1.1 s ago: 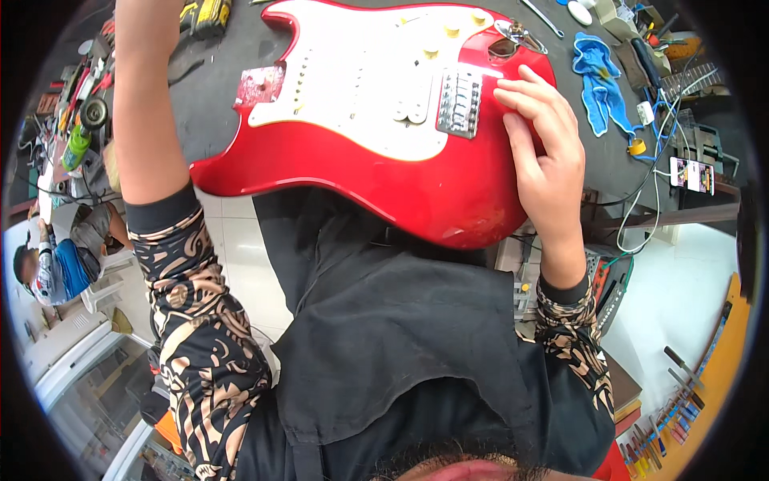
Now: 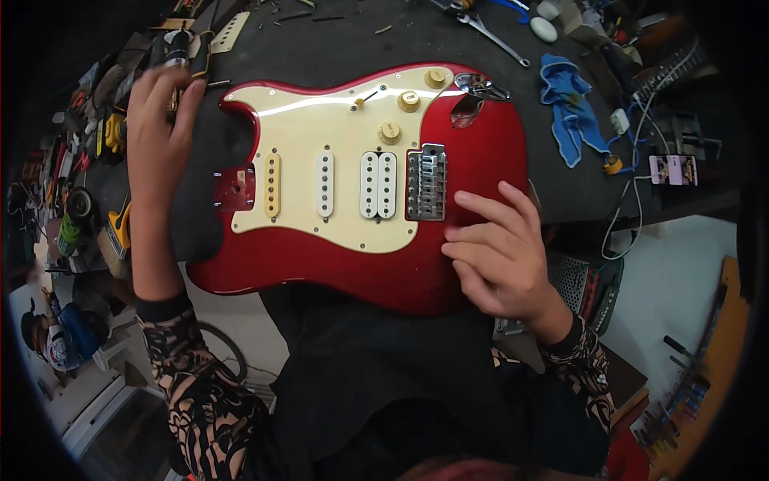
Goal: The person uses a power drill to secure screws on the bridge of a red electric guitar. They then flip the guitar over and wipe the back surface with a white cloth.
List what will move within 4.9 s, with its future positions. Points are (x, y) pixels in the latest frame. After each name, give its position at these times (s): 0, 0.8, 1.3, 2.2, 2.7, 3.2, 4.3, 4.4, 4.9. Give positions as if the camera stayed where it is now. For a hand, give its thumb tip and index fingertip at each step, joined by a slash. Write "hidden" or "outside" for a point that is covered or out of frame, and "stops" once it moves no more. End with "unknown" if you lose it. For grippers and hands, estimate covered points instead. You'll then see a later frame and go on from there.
blue cloth: (570, 106) (595, 92) (601, 79) stops
left hand: (188, 90)/(185, 78) (184, 249)/(190, 239) (200, 251)/(198, 238) (285, 359)/(286, 327) (238, 456)/(183, 406) (118, 317)/(137, 320) (233, 234)/(222, 193) (243, 227)/(229, 192) (279, 222)/(279, 192)
right hand: (467, 252)/(458, 236) (615, 78)/(615, 71) (639, 176)/(635, 158) (327, 379)/(299, 350) (205, 425)/(147, 387) (284, 390)/(268, 368) (562, 126)/(548, 139) (569, 125)/(555, 125) (427, 250)/(421, 192)

